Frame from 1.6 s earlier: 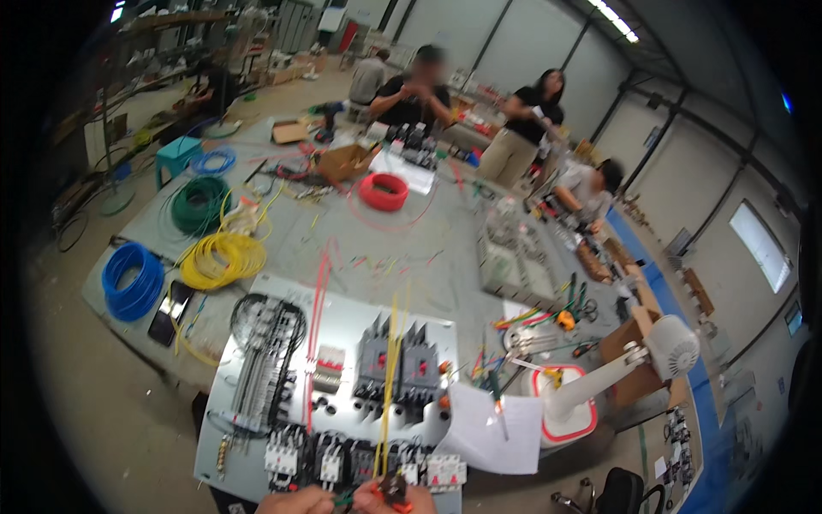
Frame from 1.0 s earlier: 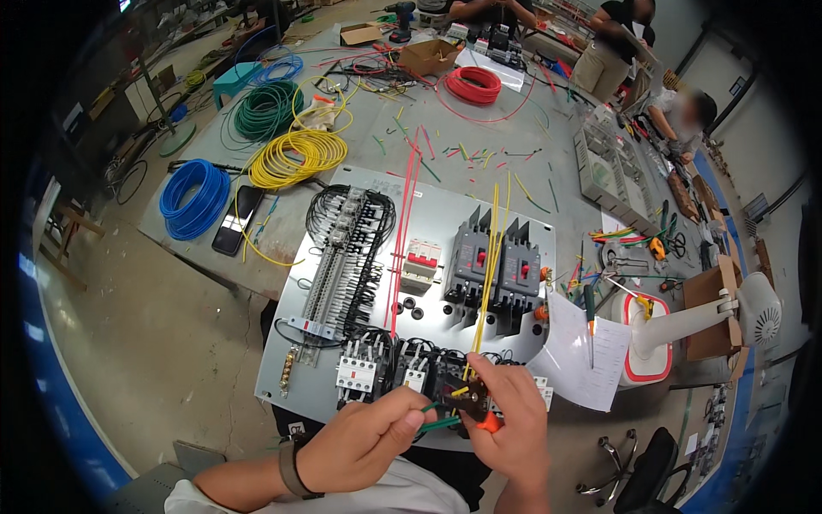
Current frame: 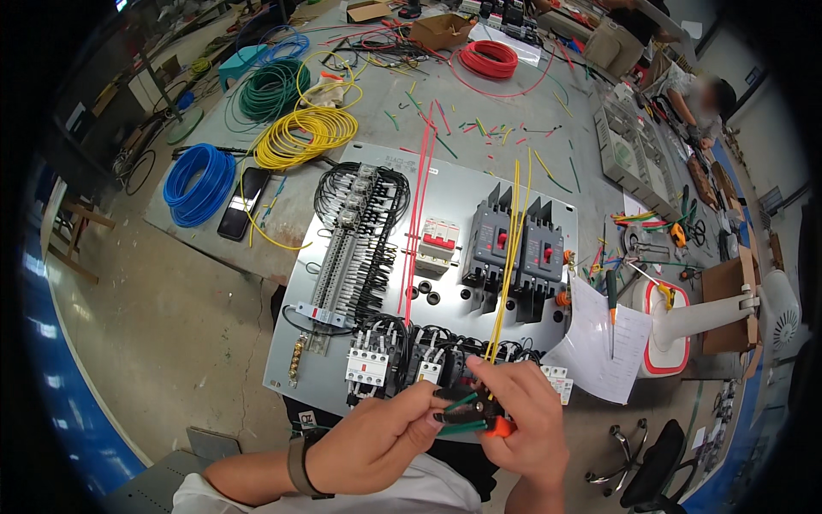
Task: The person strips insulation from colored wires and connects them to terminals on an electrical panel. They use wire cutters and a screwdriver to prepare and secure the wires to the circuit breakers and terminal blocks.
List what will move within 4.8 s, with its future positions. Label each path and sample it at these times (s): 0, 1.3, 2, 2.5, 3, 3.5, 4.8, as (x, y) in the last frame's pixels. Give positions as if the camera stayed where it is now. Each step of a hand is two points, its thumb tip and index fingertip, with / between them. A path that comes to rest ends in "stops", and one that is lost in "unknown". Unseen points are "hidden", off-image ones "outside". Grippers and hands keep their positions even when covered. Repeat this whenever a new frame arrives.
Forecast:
orange-handled wire stripper: (485, 411) (492, 414) (548, 387) (523, 413) (492, 426) (485, 425) (597, 354)
bunch of green wires: (450, 421) (454, 427) (467, 417) (449, 418) (430, 427) (428, 426) (432, 407)
left hand: (439, 423)/(438, 413) (441, 428)/(448, 417) (456, 425)/(460, 412) (442, 417)/(458, 420) (436, 423)/(448, 412) (434, 424)/(447, 415) (439, 413)/(457, 407)
right hand: (485, 413)/(473, 360) (487, 413)/(477, 370) (519, 386)/(541, 343) (509, 405)/(516, 366) (495, 425)/(490, 378) (483, 428)/(479, 377) (571, 355)/(578, 324)

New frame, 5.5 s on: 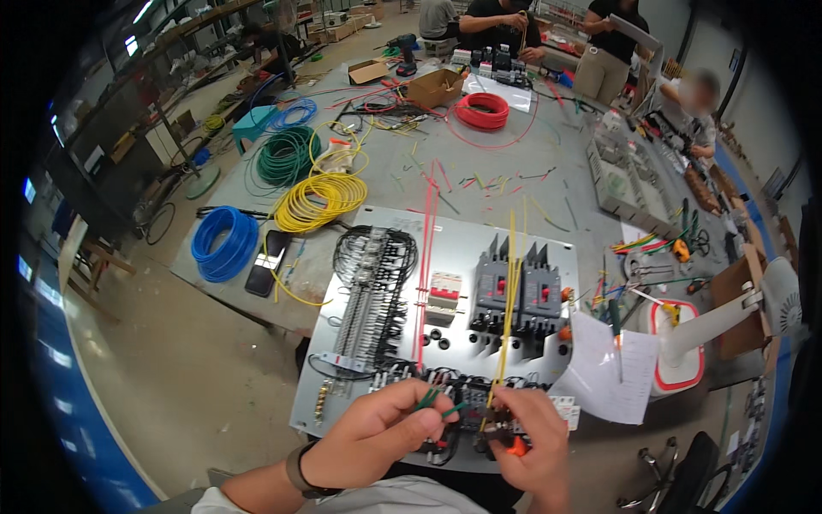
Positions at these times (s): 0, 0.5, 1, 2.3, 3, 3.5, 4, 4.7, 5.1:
orange-handled wire stripper: (503, 434) (484, 433) (484, 434) (481, 437) (623, 360) (621, 342) (621, 349) stops
bunch of green wires: (428, 409) (442, 411) (446, 412) (438, 414) (428, 424) (181, 491) (130, 372) (528, 349) (544, 384)
left hand: (432, 420)/(449, 410) (433, 423)/(449, 418) (437, 428)/(450, 424) (433, 429)/(448, 426) (421, 436)/(419, 445) unknown
right hand: (494, 438)/(497, 390) (488, 435)/(480, 386) (484, 438)/(478, 388) (467, 445)/(467, 395) (591, 367)/(594, 340) (616, 344)/(629, 332) (602, 357)/(602, 344) (505, 388)/(480, 382) (553, 297)/(537, 290)

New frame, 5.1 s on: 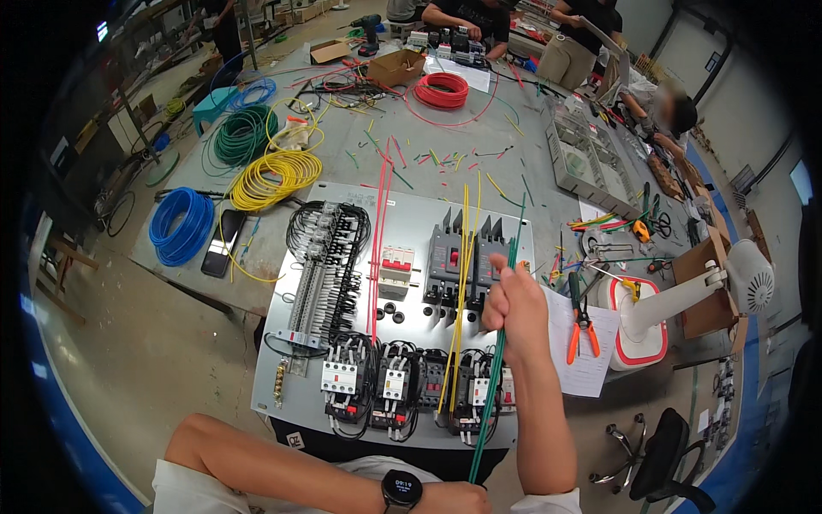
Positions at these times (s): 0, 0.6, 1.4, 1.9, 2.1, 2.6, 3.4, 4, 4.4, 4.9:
bunch of green wires: (500, 350) (508, 329) (505, 285) (504, 287) (502, 297) stops
bunch of red wires: (378, 251) (378, 251) (378, 251) (378, 251) (374, 255) (353, 244) (260, 170) (221, 338) (357, 442) (369, 437)
left hand: outside (499, 498)/(485, 486) (348, 377)/(344, 363) (386, 303)/(367, 288) (380, 305)/(368, 288) (359, 281)/(359, 274) (380, 348)/(385, 333) (345, 431)/(348, 409) (354, 452)/(343, 452) (367, 444)/(368, 459)
right hand: (508, 267)/(491, 262) (511, 355)/(496, 345) (503, 332)/(513, 311) (502, 344)/(518, 314) (510, 353)/(522, 323) (496, 373)/(497, 351) (408, 378)/(374, 362) (403, 407)/(391, 412) (395, 427)/(382, 398) (516, 357)/(526, 321)

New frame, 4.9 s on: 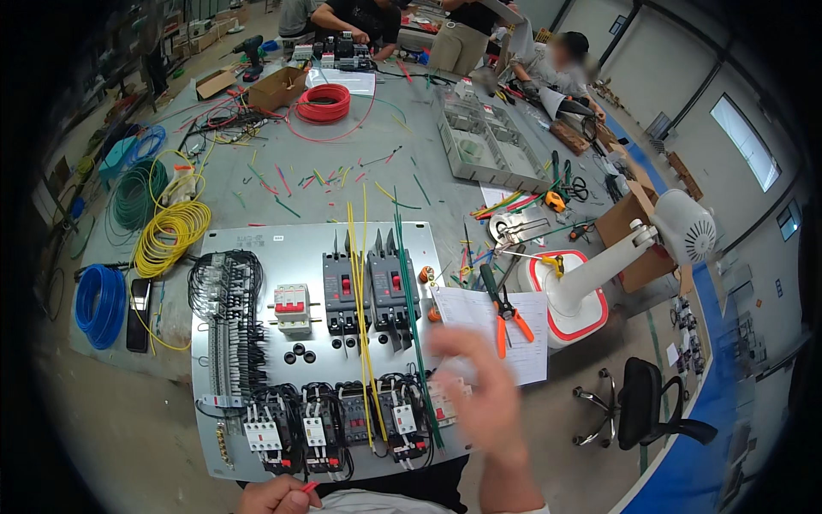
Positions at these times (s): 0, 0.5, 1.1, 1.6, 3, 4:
orange-handled wire stripper: (506, 314) (506, 315) (411, 450) (390, 476) (372, 473) (450, 432)
bunch of red wires: (306, 488) (307, 474) (306, 469) (283, 480) (265, 495) (265, 498)
left hand: (308, 494)/(318, 505) (307, 483)/(319, 479) (322, 478)/(328, 473) (316, 479)/(322, 472) (325, 487)/(328, 467) (318, 482)/(326, 472)
right hand: (433, 380)/(435, 341) (505, 335)/(523, 309) (368, 481)/(374, 443) (349, 493)/(342, 460) (373, 476)/(341, 443) (423, 452)/(426, 406)

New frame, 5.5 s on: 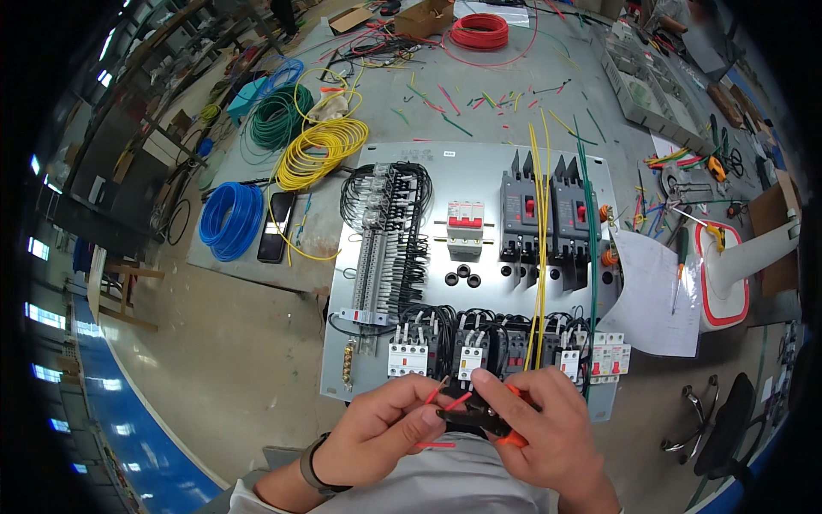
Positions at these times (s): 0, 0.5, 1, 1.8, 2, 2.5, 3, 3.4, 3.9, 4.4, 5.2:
orange-handled wire stripper: (493, 419) (497, 420) (497, 419) (578, 403) (527, 418) (502, 419) (499, 415) (501, 416) (673, 311) (671, 322) (670, 283)
bunch of red wires: (430, 421) (436, 421) (438, 423) (447, 406) (444, 406) (429, 403) (432, 399) (432, 400) (429, 401) (432, 394) (281, 423)
left hand: (438, 413)/(455, 403) (443, 416)/(462, 404) (444, 418)/(464, 406) (445, 412)/(456, 400) (447, 413)/(457, 398) (441, 415)/(463, 410) (441, 411)/(465, 399) (441, 415)/(462, 402) (445, 415)/(466, 408) (446, 402)/(465, 411) (228, 425)/(239, 435)
right hand: (500, 428)/(477, 377) (498, 425)/(477, 376) (496, 425)/(474, 378) (548, 402)/(563, 348) (524, 424)/(510, 378) (504, 424)/(480, 376) (497, 419)/(473, 372) (501, 419)/(474, 376) (644, 320)/(652, 271) (650, 321)/(661, 293) (665, 287)/(682, 268)

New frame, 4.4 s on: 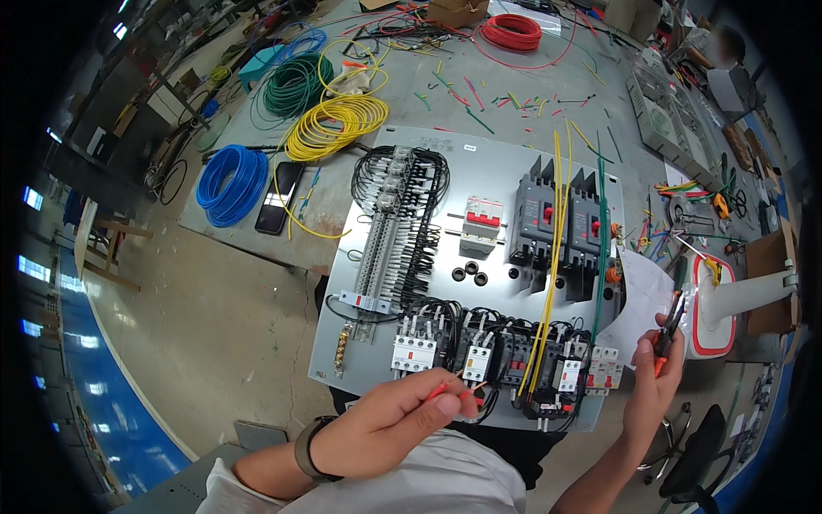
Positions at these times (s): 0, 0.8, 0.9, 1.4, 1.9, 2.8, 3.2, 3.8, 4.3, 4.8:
orange-handled wire stripper: (664, 344) (664, 308) (658, 300) (659, 308) stops
bunch of red wires: (437, 392) (279, 415) (288, 396) (339, 291) (523, 280) (487, 272) (484, 265) (485, 253) (483, 265) (483, 265)
left hand: (456, 403)/(469, 411) (232, 425)/(230, 425) (223, 462)/(205, 430) outside/(406, 494) (485, 499)/(480, 462) (483, 481)/(473, 453) (487, 476)/(476, 448) (488, 465)/(480, 431) (495, 467)/(482, 428) outside/(570, 487)
right hand: (645, 341)/(658, 316) (658, 310)/(675, 295) (654, 310)/(671, 296) (637, 351)/(636, 335) (522, 387)/(511, 369) (480, 362)/(476, 350) (483, 352)/(485, 334) (492, 363)/(499, 329) (500, 360)/(506, 327) (583, 351)/(577, 337)

